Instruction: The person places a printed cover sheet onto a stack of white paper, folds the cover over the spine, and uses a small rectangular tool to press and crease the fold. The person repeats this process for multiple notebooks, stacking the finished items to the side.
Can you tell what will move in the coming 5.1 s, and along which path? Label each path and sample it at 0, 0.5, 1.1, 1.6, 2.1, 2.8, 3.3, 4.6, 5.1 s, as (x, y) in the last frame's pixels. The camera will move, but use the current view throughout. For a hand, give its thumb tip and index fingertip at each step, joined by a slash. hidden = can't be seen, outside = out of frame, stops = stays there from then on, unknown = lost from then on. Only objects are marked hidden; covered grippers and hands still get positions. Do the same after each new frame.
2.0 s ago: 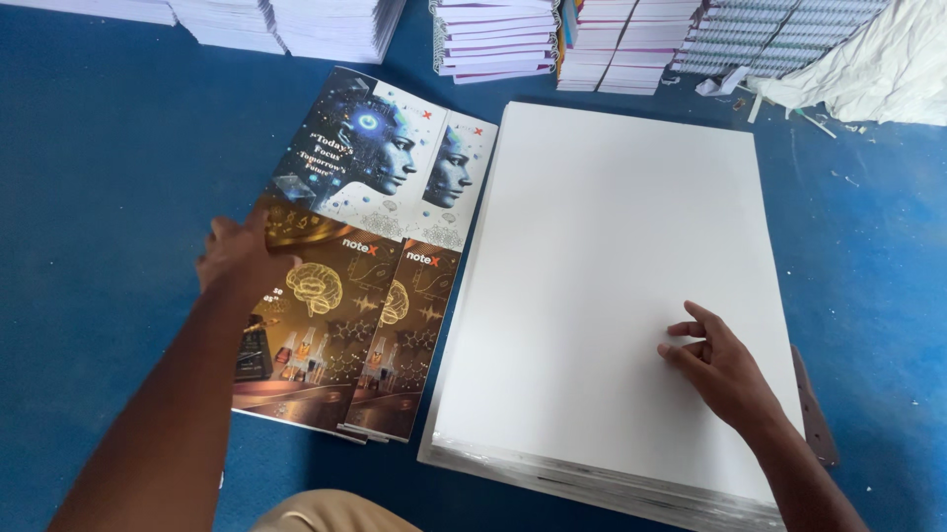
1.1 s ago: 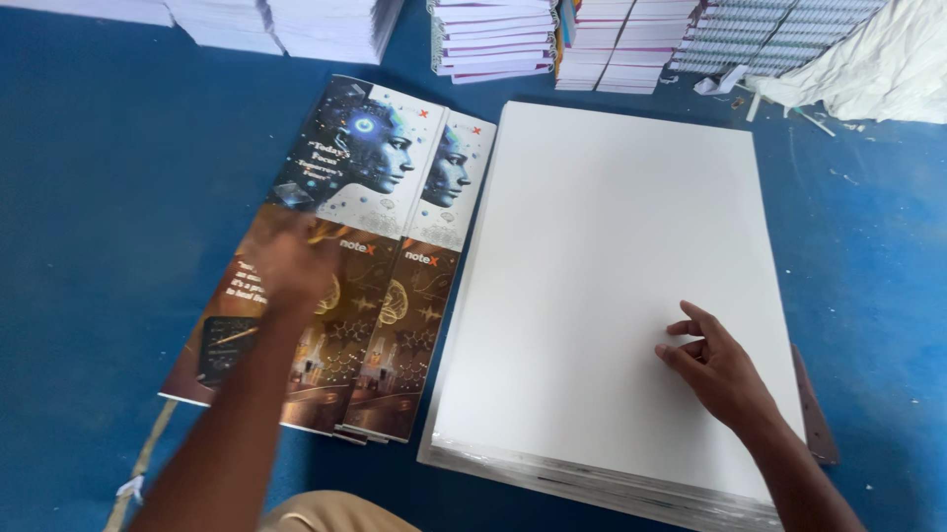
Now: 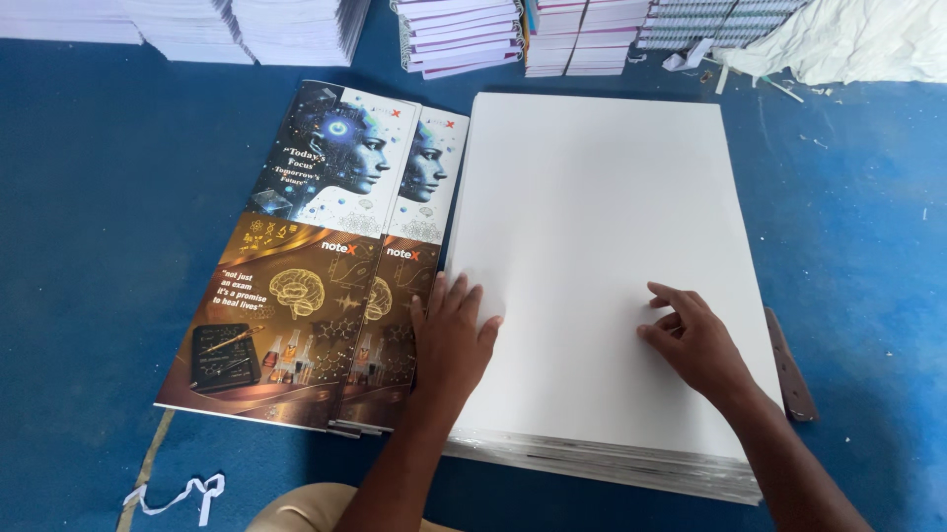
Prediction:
printed cover sheet with white reverse: (601, 266) (601, 266) (607, 264) (613, 264) (613, 261) (628, 268) (657, 269) (683, 274) (672, 269)
left hand: (497, 321)/(476, 290) (511, 330)/(475, 291) (512, 328)/(477, 291) (486, 313)/(465, 282) (453, 300)/(435, 286) (482, 309)/(468, 280) (497, 306)/(486, 282) (523, 301)/(518, 285) (526, 305)/(517, 285)
right hand: (641, 328)/(652, 288) (686, 325)/(775, 306) (744, 306)/(782, 298) (763, 302)/(782, 293) (768, 308)/(785, 298) (782, 317)/(807, 310) (831, 307)/(848, 293) (788, 248)/(800, 221) (755, 259)/(745, 222)

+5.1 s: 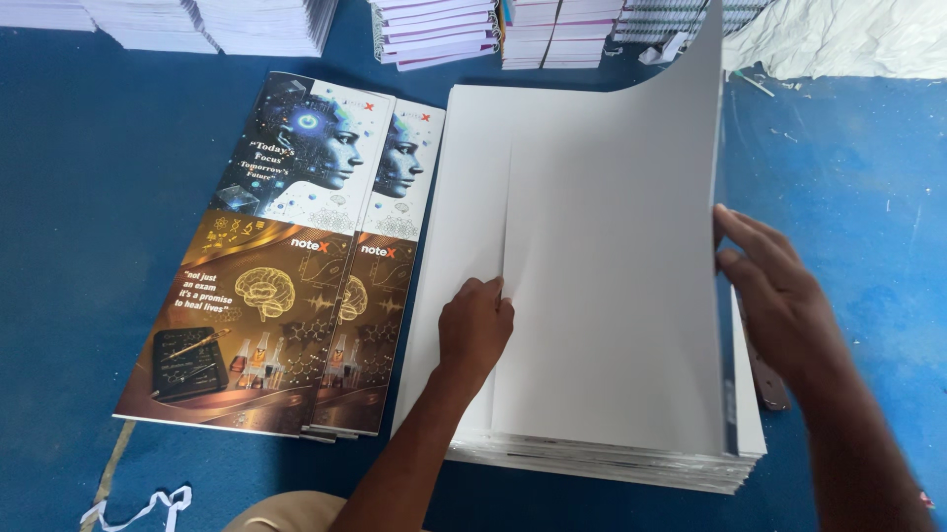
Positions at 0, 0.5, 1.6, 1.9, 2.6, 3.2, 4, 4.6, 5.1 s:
printed cover sheet with white reverse: (651, 263) (638, 255) (602, 234) (595, 232) (581, 232) (584, 238) (584, 246) stops
left hand: (506, 300)/(498, 281) (506, 304)/(498, 279) (508, 258)/(507, 297) (516, 261)/(518, 291) (518, 274)/(513, 298) (516, 284)/(496, 260) (507, 290)/(491, 255) (504, 288)/(503, 259) (541, 281)/(536, 264)
right hand: (733, 252)/(723, 216) (661, 275)/(675, 222) (555, 289)/(587, 223) (542, 290)/(574, 227) (584, 230)/(606, 185) (586, 237)/(611, 186) (580, 245)/(605, 195) stops

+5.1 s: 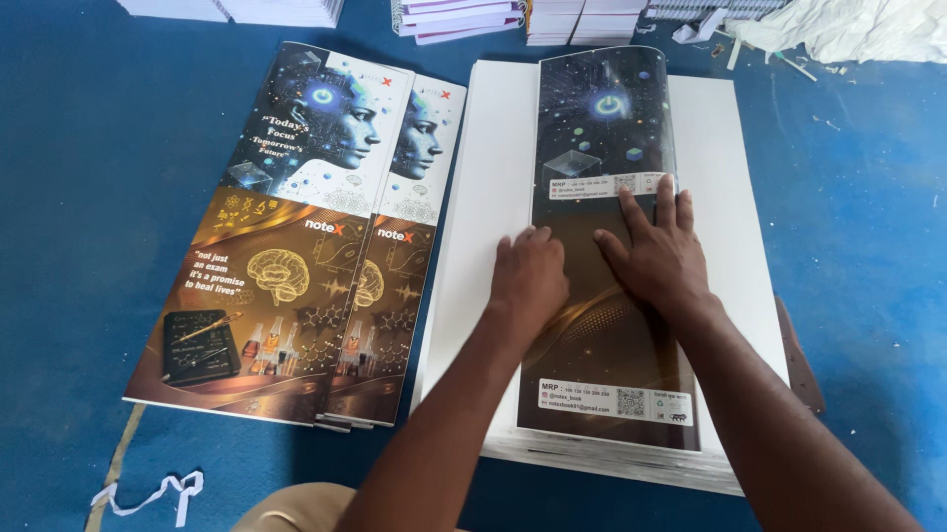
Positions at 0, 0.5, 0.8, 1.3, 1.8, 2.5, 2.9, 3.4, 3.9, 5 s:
left hand: (560, 271)/(555, 253) (577, 270)/(576, 232) (574, 267)/(576, 232) (573, 268)/(577, 223) (584, 319)/(585, 215) (585, 317)/(581, 214) unknown
right hand: (597, 234)/(625, 187) (597, 237)/(628, 193) (596, 238)/(637, 195) (599, 239)/(637, 199) (595, 240)/(636, 198) (638, 246)/(652, 214) (669, 264)/(663, 234) (701, 287)/(692, 273) (766, 291)/(764, 279) (769, 329)/(782, 318)

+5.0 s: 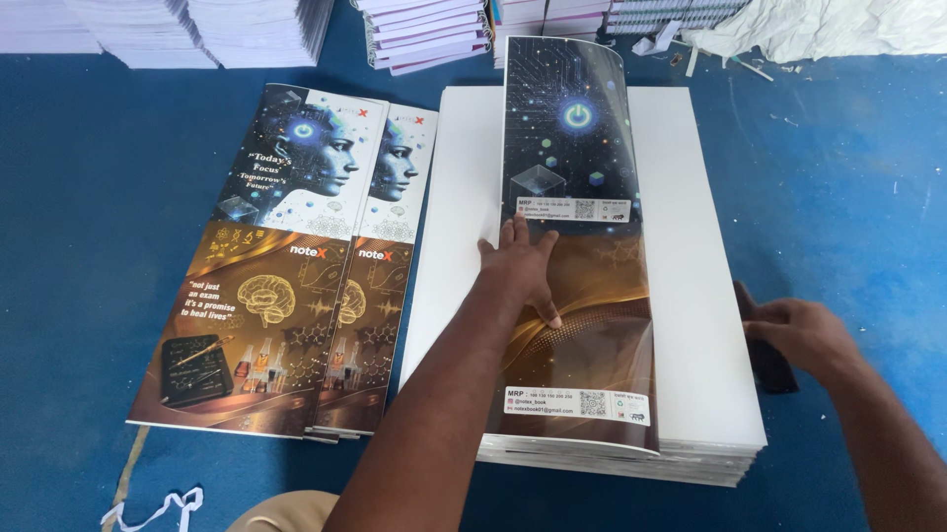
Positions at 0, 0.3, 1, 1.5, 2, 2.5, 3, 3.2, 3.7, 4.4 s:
dark brown rectangular creasing tool: (765, 340) (773, 274) (622, 308) (631, 306) (644, 277) (647, 245) (641, 211) (643, 202) (644, 179) (639, 157)
right hand: (746, 328)/(759, 317) (774, 274)/(786, 256) (620, 316)/(606, 289) (630, 318)/(611, 284) (641, 294)/(625, 262) (644, 259)/(636, 231) (642, 230)/(637, 202) (643, 222)/(638, 195) (643, 207)/(639, 179) (643, 190)/(640, 164)

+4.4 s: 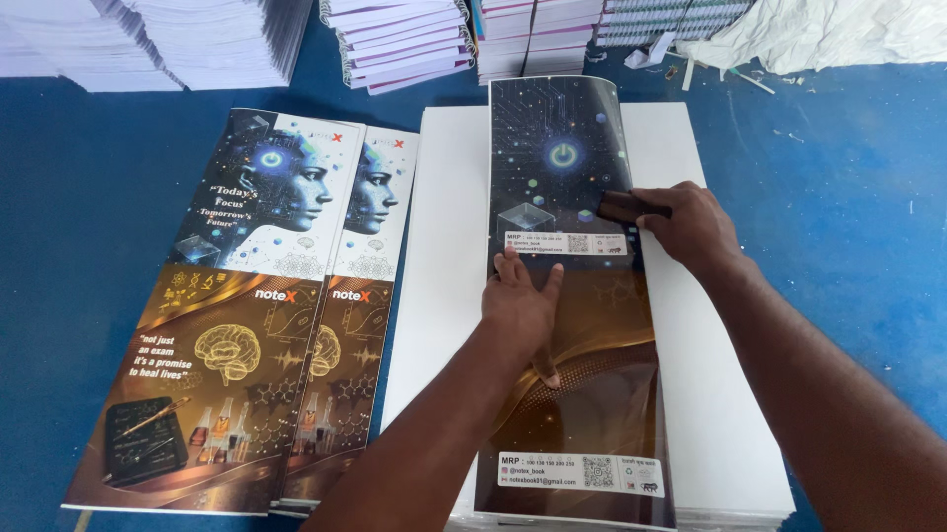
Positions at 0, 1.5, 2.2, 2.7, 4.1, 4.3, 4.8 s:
dark brown rectangular creasing tool: (642, 213) (629, 162) (633, 140) (635, 133) (630, 152) (629, 159) (628, 187)
right hand: (640, 221)/(636, 193) (631, 170)/(630, 144) (634, 149)/(639, 125) (635, 142)/(645, 118) (630, 160)/(632, 133) (630, 168)/(630, 142) (628, 192)/(628, 165)

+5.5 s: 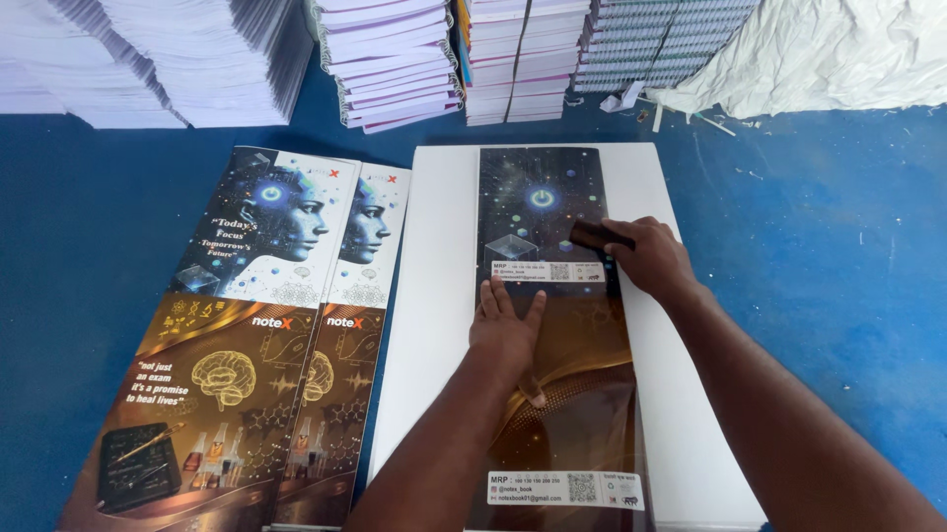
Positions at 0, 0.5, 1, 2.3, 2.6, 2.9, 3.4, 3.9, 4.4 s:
dark brown rectangular creasing tool: (611, 241) (611, 256) (613, 275) (616, 313) (616, 326) (619, 338) (622, 357) (623, 376) (624, 387)
right hand: (609, 248)/(606, 221) (610, 263)/(605, 237) (613, 281)/(606, 253) (616, 318)/(608, 291) (616, 333)/(607, 304) (619, 346)/(610, 316) (621, 363)/(610, 334) (625, 380)/(612, 354) (627, 391)/(612, 365)

